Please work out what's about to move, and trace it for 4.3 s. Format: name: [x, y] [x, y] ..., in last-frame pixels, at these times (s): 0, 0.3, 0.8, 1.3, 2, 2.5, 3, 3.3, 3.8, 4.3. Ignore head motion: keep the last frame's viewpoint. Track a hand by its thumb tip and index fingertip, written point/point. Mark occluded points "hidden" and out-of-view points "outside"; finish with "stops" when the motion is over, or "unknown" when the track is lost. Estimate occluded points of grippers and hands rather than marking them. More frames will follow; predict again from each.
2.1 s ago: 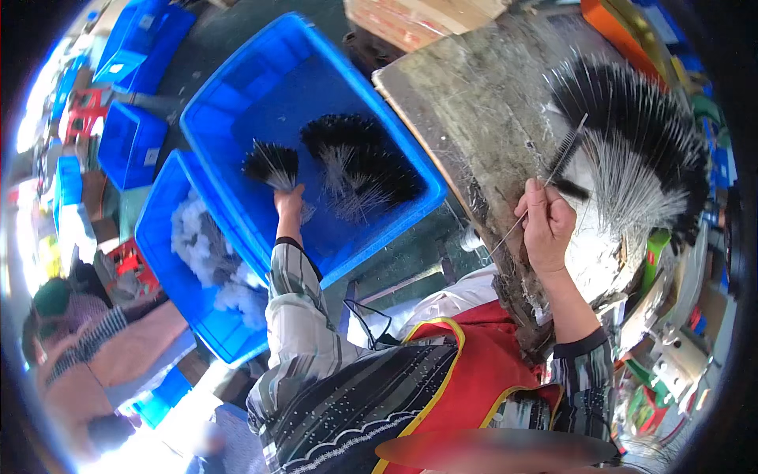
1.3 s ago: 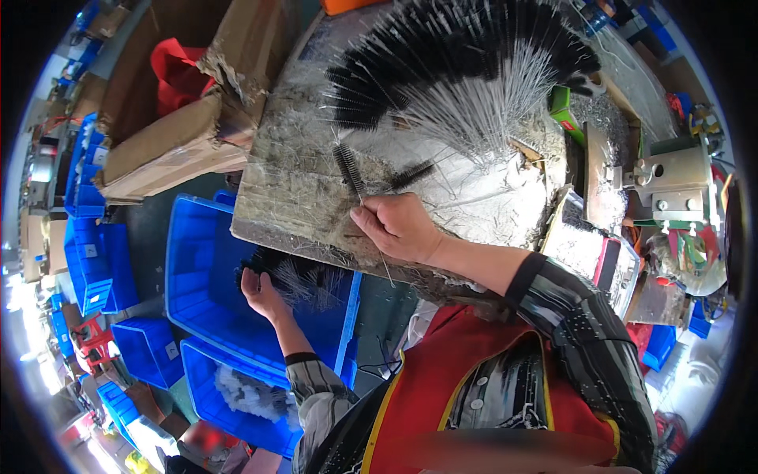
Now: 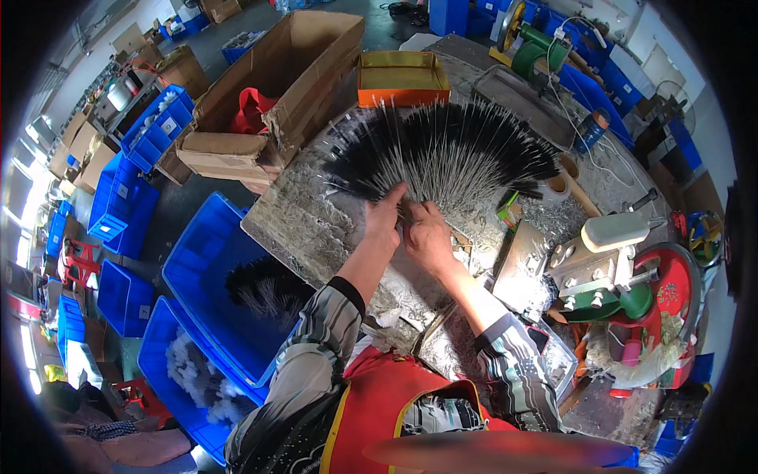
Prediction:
bunch of black wire brushes: [370, 169] [355, 182] [336, 189] [323, 198] [311, 215] [307, 229] [380, 222] [406, 257] [412, 264] [433, 256]
left hand: [407, 188]/[390, 181] [383, 197]/[381, 187] [371, 206]/[371, 201] [362, 212]/[365, 207] [349, 222]/[351, 218] [345, 234]/[348, 233] [370, 242]/[386, 227] [389, 235]/[412, 226] [387, 247]/[410, 237] [401, 260]/[407, 249]
right hand: [412, 233]/[413, 231] [407, 206]/[406, 197] [378, 248]/[374, 241] [370, 240]/[362, 231] [367, 212]/[363, 198] [372, 200]/[369, 193] [458, 206]/[428, 131] [436, 278]/[441, 239] [421, 313]/[442, 260] [380, 341]/[374, 298]

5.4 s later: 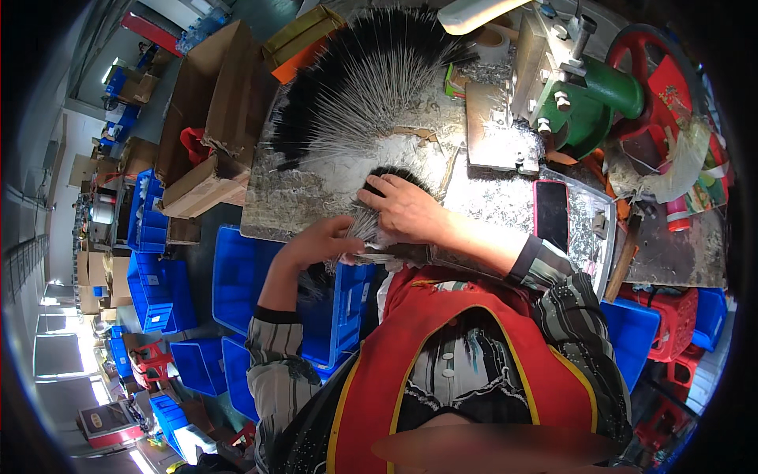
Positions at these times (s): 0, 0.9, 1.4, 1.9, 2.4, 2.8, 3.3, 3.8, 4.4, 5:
bunch of black wire brushes: [385, 204] [367, 173] [378, 143] [461, 160] [461, 156] [459, 155] [463, 158] [461, 156] [466, 155] [466, 165]
left hand: [361, 242]/[360, 240] [339, 156]/[345, 151] [399, 131]/[404, 128] [450, 126]/[459, 122] [451, 122]/[458, 118] [449, 121]/[456, 115] [447, 125]/[451, 118] [447, 124]/[451, 117] [449, 119]/[451, 112] [457, 132]/[457, 121]
right hand: [388, 225]/[390, 217] [513, 196]/[508, 171] [656, 223]/[659, 215] [639, 170]/[637, 172] [660, 162]/[656, 180] [661, 159]/[661, 175] [658, 166]/[655, 174] [660, 162]/[657, 175] [664, 159]/[665, 185] [657, 163]/[653, 176]

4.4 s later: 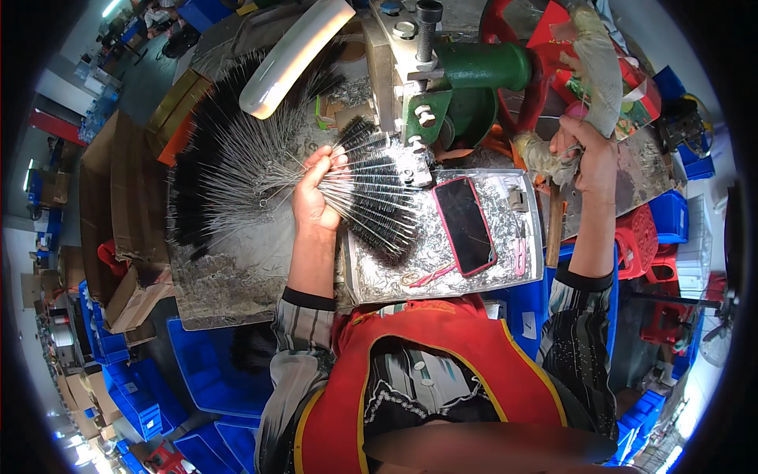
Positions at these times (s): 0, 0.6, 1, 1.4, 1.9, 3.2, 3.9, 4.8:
left hand: [325, 159]/[326, 149] [336, 171]/[334, 158] [332, 164]/[327, 152] [335, 156]/[330, 145] [334, 154]/[330, 142] [335, 167]/[343, 165] [333, 166]/[332, 158] [329, 162]/[327, 154]
right hand: [568, 114]/[576, 141] [560, 122]/[559, 137] [559, 126]/[555, 130] [567, 119]/[572, 143] [544, 134]/[542, 144] [540, 135]/[535, 145] [560, 129]/[556, 136] [560, 129]/[557, 141]

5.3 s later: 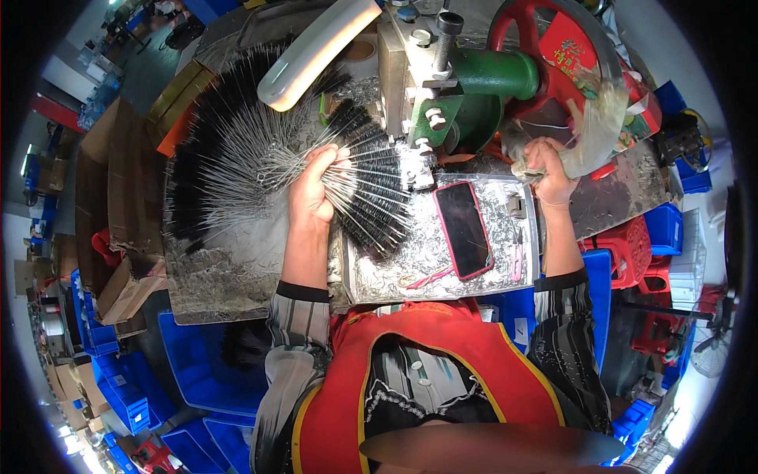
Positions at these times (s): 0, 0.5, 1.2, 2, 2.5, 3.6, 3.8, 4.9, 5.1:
left hand: [333, 151]/[331, 148] [327, 146]/[325, 145] [316, 141]/[318, 144] [338, 158]/[337, 148] [334, 148]/[336, 142] [320, 148]/[320, 144] [320, 148]/[320, 144] [332, 156]/[334, 151] [328, 156]/[333, 151]
right hand: [550, 144]/[545, 152] [572, 123]/[572, 135] [572, 127]/[569, 134] [546, 143]/[541, 151] [563, 134]/[560, 143] [566, 132]/[564, 145] [567, 131]/[566, 144] [566, 134]/[562, 144] [563, 138]/[558, 145]

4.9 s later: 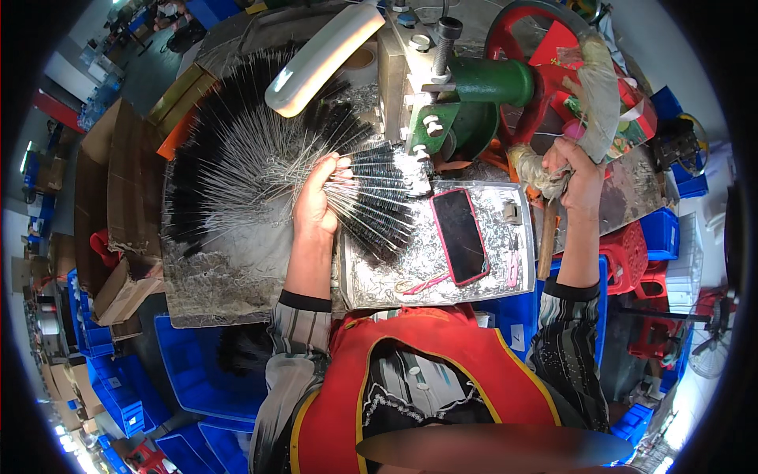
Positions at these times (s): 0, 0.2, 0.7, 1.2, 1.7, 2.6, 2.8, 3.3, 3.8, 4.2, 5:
left hand: [332, 161]/[333, 156] [328, 161]/[332, 156] [330, 159]/[333, 154] [326, 160]/[331, 155] [329, 161]/[331, 153] [332, 164]/[329, 150] [333, 163]/[331, 148] [321, 166]/[318, 151] [321, 165]/[316, 152] [319, 166]/[316, 153] [327, 153]/[327, 146]
right hand: [562, 141]/[559, 150] [560, 145]/[555, 152] [545, 151]/[542, 158] [561, 144]/[558, 156] [548, 149]/[544, 161] [565, 136]/[563, 149] [548, 150]/[544, 160] [559, 142]/[557, 154] [560, 143]/[558, 156] [546, 151]/[543, 163] [568, 135]/[570, 151]

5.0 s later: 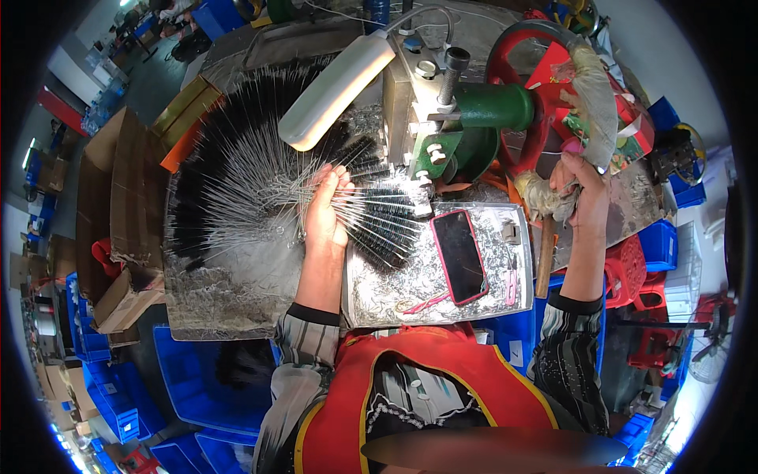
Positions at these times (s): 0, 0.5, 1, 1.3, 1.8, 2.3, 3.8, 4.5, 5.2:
left hand: [332, 173]/[332, 166] [333, 170]/[332, 165] [334, 173]/[335, 169] [340, 184]/[347, 186] [344, 191]/[345, 184] [338, 186]/[337, 178] [335, 181]/[335, 178] stops
right hand: [568, 158]/[570, 174] [561, 164]/[558, 177] [541, 176]/[535, 187] [538, 176]/[532, 189] [539, 174]/[533, 188] [548, 172]/[547, 189] [560, 167]/[559, 182] [547, 172]/[542, 181] [562, 164]/[558, 172]

